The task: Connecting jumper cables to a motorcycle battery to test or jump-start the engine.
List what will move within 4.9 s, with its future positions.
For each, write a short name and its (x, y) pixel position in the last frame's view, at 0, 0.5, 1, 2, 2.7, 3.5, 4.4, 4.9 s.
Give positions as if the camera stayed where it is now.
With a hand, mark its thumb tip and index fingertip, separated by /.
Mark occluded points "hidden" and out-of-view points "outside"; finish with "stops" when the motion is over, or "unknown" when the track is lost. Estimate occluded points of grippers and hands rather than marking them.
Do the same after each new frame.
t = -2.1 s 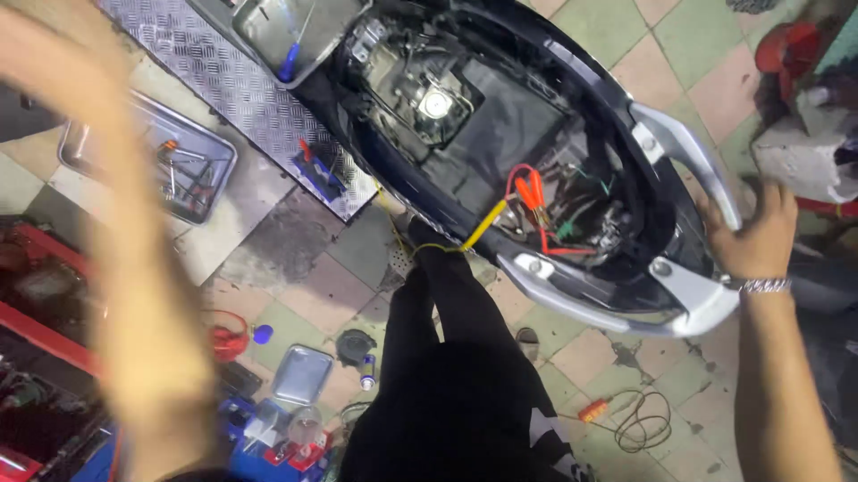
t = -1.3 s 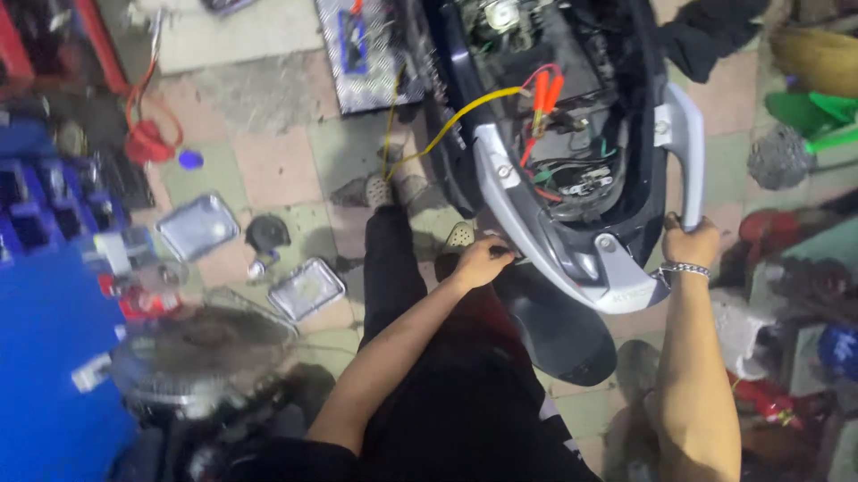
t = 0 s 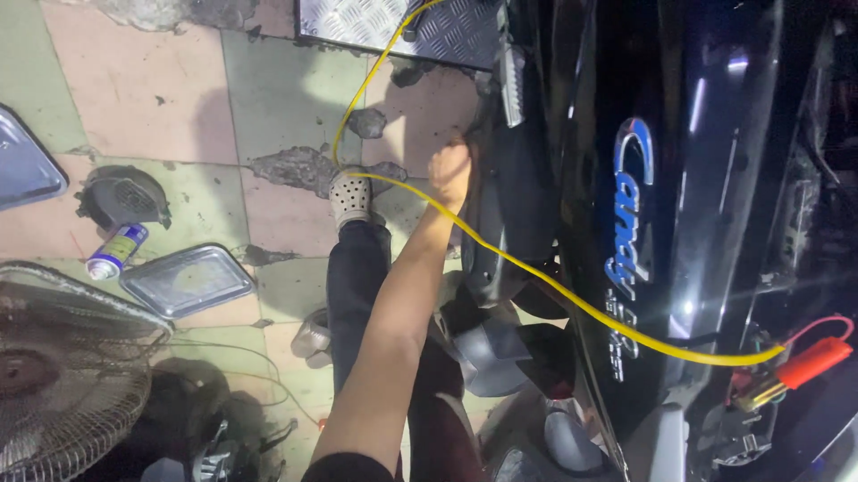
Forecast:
yellow jumper cable with red clamps: (464, 225) (464, 225) (403, 183) outside (765, 26) stops
black scooter with silver grab rail: (711, 228) (711, 228) (711, 228) (711, 228) (711, 228) (682, 227) (689, 218) (676, 219)
metal kick-start lever: (464, 147) (451, 171) (452, 189) hidden hidden hidden hidden hidden
left hand: (468, 146)/(456, 146) (433, 162)/(431, 166) (303, 132)/(315, 142) outside (638, 437)/(601, 383) (624, 457)/(597, 433) (642, 477)/outside (627, 454)/(602, 437)

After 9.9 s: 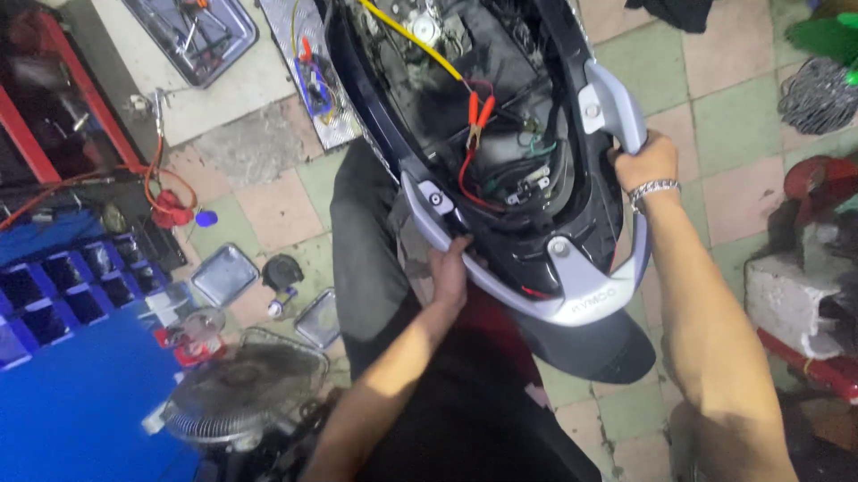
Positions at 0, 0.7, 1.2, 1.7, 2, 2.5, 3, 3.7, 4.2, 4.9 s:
right hand: (605, 151)/(631, 140) (609, 155)/(631, 145) (627, 156)/(640, 144) (619, 150)/(631, 153) (618, 152)/(634, 154) (621, 152)/(645, 144) (613, 156)/(635, 149) stops

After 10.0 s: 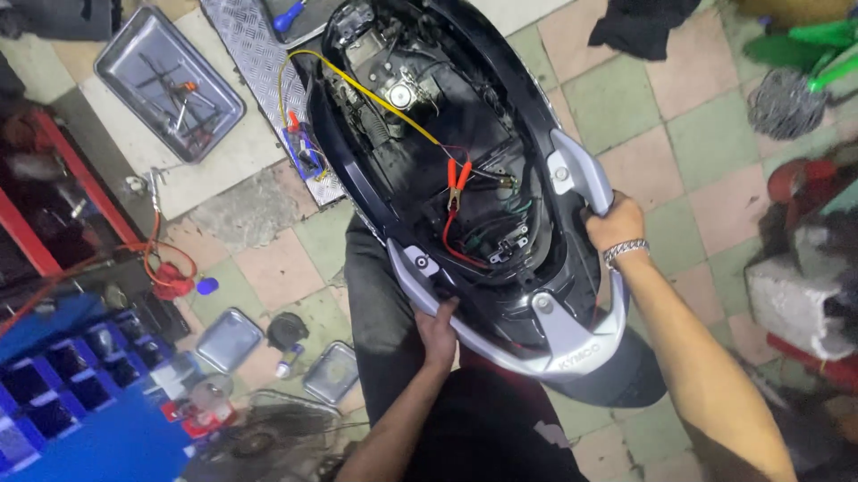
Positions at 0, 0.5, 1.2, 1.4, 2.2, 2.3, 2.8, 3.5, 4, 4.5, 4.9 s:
right hand: (580, 212)/(598, 203) (576, 209)/(594, 197) (577, 206)/(594, 195) (585, 209)/(597, 196) (579, 208)/(599, 196) (583, 204)/(603, 192) (581, 202)/(599, 188) (583, 203)/(602, 190) (585, 202)/(598, 189) (580, 200)/(594, 186) (582, 206)/(590, 197)

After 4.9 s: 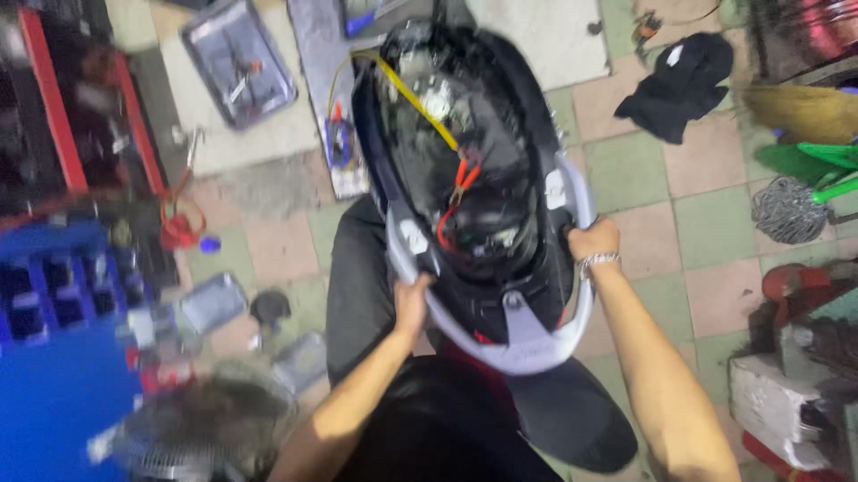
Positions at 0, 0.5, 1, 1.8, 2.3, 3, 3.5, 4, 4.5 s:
black scooter with silver grab rail: (463, 158) (465, 156) (475, 171) (465, 160) (468, 160) (463, 153) (465, 162) stops
right hand: (572, 232)/(582, 227) (572, 227)/(592, 220) (580, 229)/(587, 224) (574, 228)/(583, 221) (576, 229)/(586, 222) (577, 232)/(592, 225) (589, 225)/(593, 224) (598, 226)/(600, 226) (595, 228)/(595, 227)

